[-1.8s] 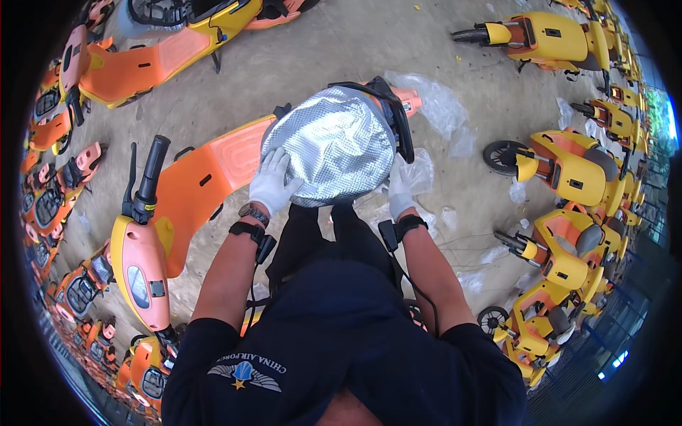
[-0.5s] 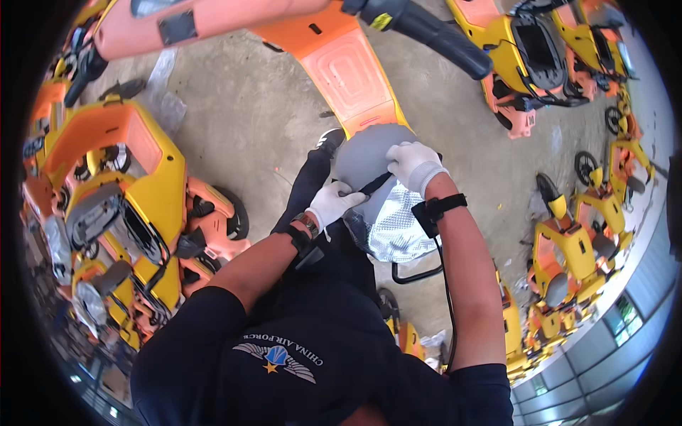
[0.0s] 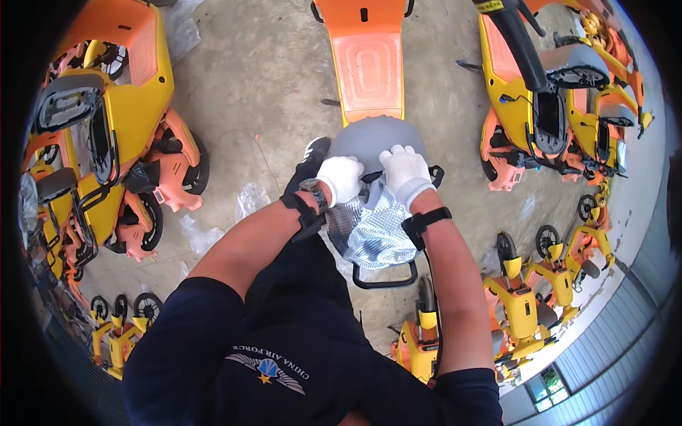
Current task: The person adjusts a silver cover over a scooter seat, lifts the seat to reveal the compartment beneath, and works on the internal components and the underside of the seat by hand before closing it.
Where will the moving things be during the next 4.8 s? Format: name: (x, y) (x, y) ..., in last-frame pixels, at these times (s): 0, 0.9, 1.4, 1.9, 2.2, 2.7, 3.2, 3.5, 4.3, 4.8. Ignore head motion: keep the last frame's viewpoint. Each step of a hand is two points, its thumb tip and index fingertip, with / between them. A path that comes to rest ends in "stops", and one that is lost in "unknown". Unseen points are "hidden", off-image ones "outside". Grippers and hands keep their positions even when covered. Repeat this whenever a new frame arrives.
silver and grey seat cover: (375, 225) (379, 211) (383, 211) (382, 207) (383, 200) (382, 198) stops
left hand: (365, 185)/(355, 177) (342, 171)/(339, 173) (359, 155)/(358, 158) (352, 154)/(347, 157) (356, 143)/(347, 149) (359, 139)/(347, 146) (364, 148)/(356, 145) (373, 133)/(363, 134) (368, 127)/(359, 132) (359, 134)/(352, 138)
right hand: (391, 169)/(390, 162) (423, 171)/(425, 178) (395, 185)/(388, 169) (416, 178)/(416, 183) (419, 149)/(421, 155) (417, 143)/(422, 148) (412, 157)/(413, 154) (403, 139)/(408, 139) (396, 125)/(403, 131) (390, 127)/(399, 136)

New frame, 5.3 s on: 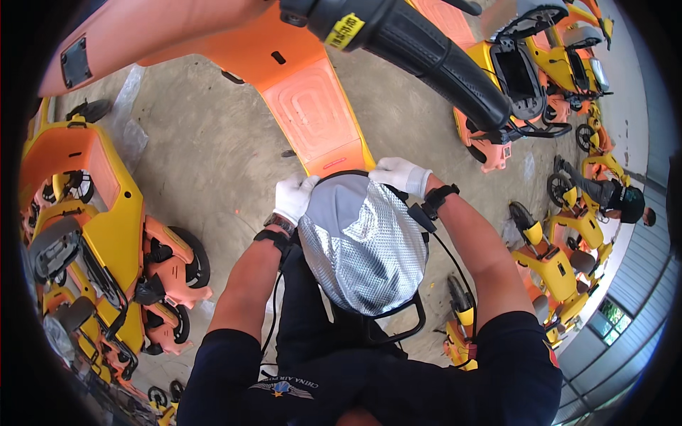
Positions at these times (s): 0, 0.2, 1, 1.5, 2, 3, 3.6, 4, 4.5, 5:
silver and grey seat cover: (363, 244) (360, 245) (363, 243) (376, 243) (386, 240) (393, 241) (375, 237) (368, 242) (369, 243) (363, 241)
left hand: (318, 179)/(310, 183) (314, 180)/(305, 186) (307, 189)/(302, 193) (319, 229)/(316, 219) (322, 221)/(319, 224) (317, 201)/(321, 209) (314, 195)/(318, 188) (308, 196)/(311, 193) (309, 193)/(309, 192) (328, 219)/(316, 192)
right hand: (371, 177)/(377, 179) (367, 178)/(378, 182) (372, 165)/(384, 169) (329, 187)/(327, 185) (329, 185)/(331, 181) (321, 180)/(335, 172) (385, 171)/(383, 167) (379, 173)/(381, 172) (388, 164)/(389, 164) (389, 171)/(394, 166)

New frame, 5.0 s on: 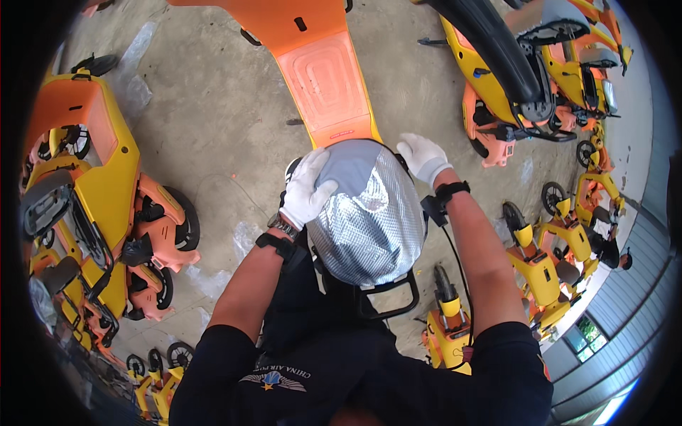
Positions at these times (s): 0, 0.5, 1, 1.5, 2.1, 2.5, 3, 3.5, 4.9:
silver and grey seat cover: (364, 213) (350, 193) (346, 187) (349, 202) (322, 145) (304, 92) (283, 81) (282, 82) (320, 136)
grey hinged scooter seat: (364, 213) (364, 213) (358, 206) (359, 223) (323, 167) (319, 130) (303, 110) (301, 110) (332, 156)
left hand: (334, 184)/(325, 156) (311, 253)/(301, 242) (311, 227)/(317, 223) (286, 231)/(307, 232) (277, 225)/(249, 184) (252, 172)/(230, 137) (269, 182)/(248, 169) (251, 163)/(255, 166) (252, 190)/(230, 148)
right hand: (400, 146)/(404, 142) (422, 251)/(419, 246) (418, 289)/(415, 284) (399, 274)/(421, 236) (391, 186)/(417, 141) (421, 200)/(426, 172) (411, 291)/(406, 288) (405, 298)/(401, 293) (336, 197)/(325, 175)

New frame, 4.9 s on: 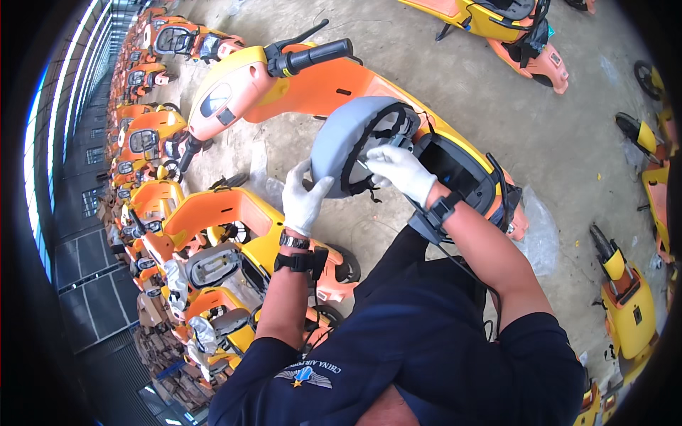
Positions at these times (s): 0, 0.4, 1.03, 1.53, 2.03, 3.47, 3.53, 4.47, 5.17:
silver and grey seat cover: (346, 138) (397, 172) (394, 166) (370, 182) (366, 149) (374, 150) (373, 149) (406, 172) (424, 189)
grey hinged scooter seat: (362, 145) (402, 177) (398, 168) (376, 180) (377, 153) (378, 153) (377, 152) (408, 171) (424, 186)
left hand: (330, 181)/(312, 166) (379, 221)/(372, 199) (370, 195)/(367, 189) (354, 187)/(354, 179) (343, 183)/(337, 167) (352, 170)/(347, 162) (351, 169)/(345, 160) (370, 186)/(380, 185) (411, 194)/(419, 204)
right hand: (373, 163)/(370, 158) (409, 210)/(412, 204) (398, 194)/(426, 191) (375, 160)/(371, 155) (372, 198)/(375, 170) (356, 200)/(368, 194) (355, 201)/(368, 196) (389, 214)/(409, 210) (403, 219)/(423, 222)

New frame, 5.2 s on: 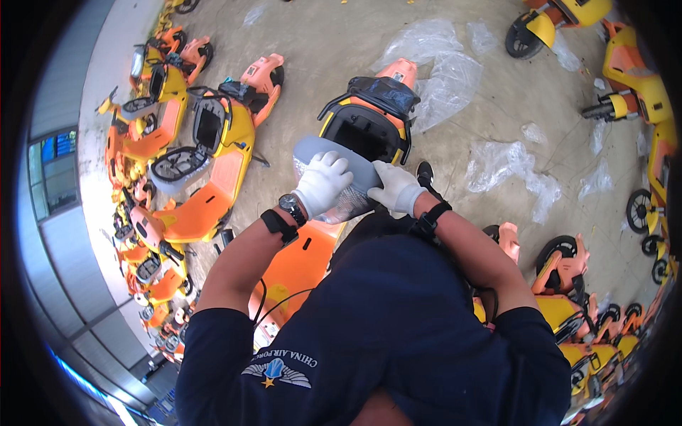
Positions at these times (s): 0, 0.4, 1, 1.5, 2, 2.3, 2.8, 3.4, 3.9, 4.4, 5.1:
silver and grey seat cover: (341, 176) (338, 172) (330, 176) (329, 180) (330, 182) (327, 182) (334, 181) (336, 180) (336, 183) (317, 199) (308, 222)
grey hinged scooter seat: (341, 176) (338, 172) (330, 176) (329, 180) (330, 182) (327, 182) (334, 181) (336, 180) (336, 183) (317, 199) (317, 212)
left hand: (340, 187)/(348, 179) (351, 171)/(355, 168) (351, 177)/(354, 171) (350, 178)/(354, 174) (353, 182)/(354, 179) (349, 190)/(351, 181) (347, 182)/(357, 140) (353, 176)/(357, 137) (347, 183)/(350, 166) (318, 227)/(324, 220) (322, 246)/(312, 244)
right hand: (374, 191)/(379, 171) (368, 186)/(375, 170) (362, 178)/(368, 173) (359, 182)/(363, 177) (364, 183)/(367, 179) (362, 185)/(365, 182) (369, 179)/(369, 173) (367, 179)/(368, 172) (362, 186)/(363, 183) (348, 222)/(349, 218) (349, 221)/(347, 218)

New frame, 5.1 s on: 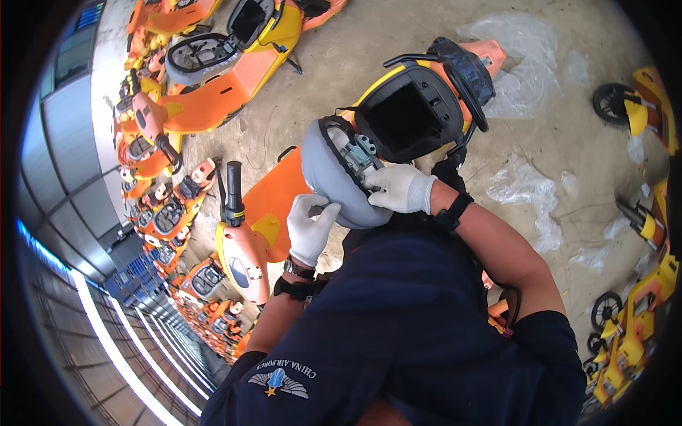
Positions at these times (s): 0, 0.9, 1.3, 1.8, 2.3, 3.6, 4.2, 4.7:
silver and grey seat cover: (331, 179) (350, 177) (346, 181) (349, 190) (346, 190) (339, 198) (338, 173) (336, 166)
grey hinged scooter seat: (345, 171) (357, 177) (351, 182) (352, 191) (346, 190) (342, 195) (339, 171) (336, 166)
left hand: (337, 210)/(327, 203) (365, 188)/(360, 197) (352, 188)/(352, 194) (342, 182)/(340, 186) (330, 186)/(325, 188) (342, 224)/(345, 223) (364, 220)/(361, 219) (357, 214)/(357, 212)
right hand: (376, 199)/(374, 190) (345, 151)/(345, 159) (340, 154)/(341, 154) (327, 164)/(325, 168) (325, 175)/(325, 176) (309, 184)/(312, 186) (348, 213)/(350, 211) (349, 214)/(350, 210)

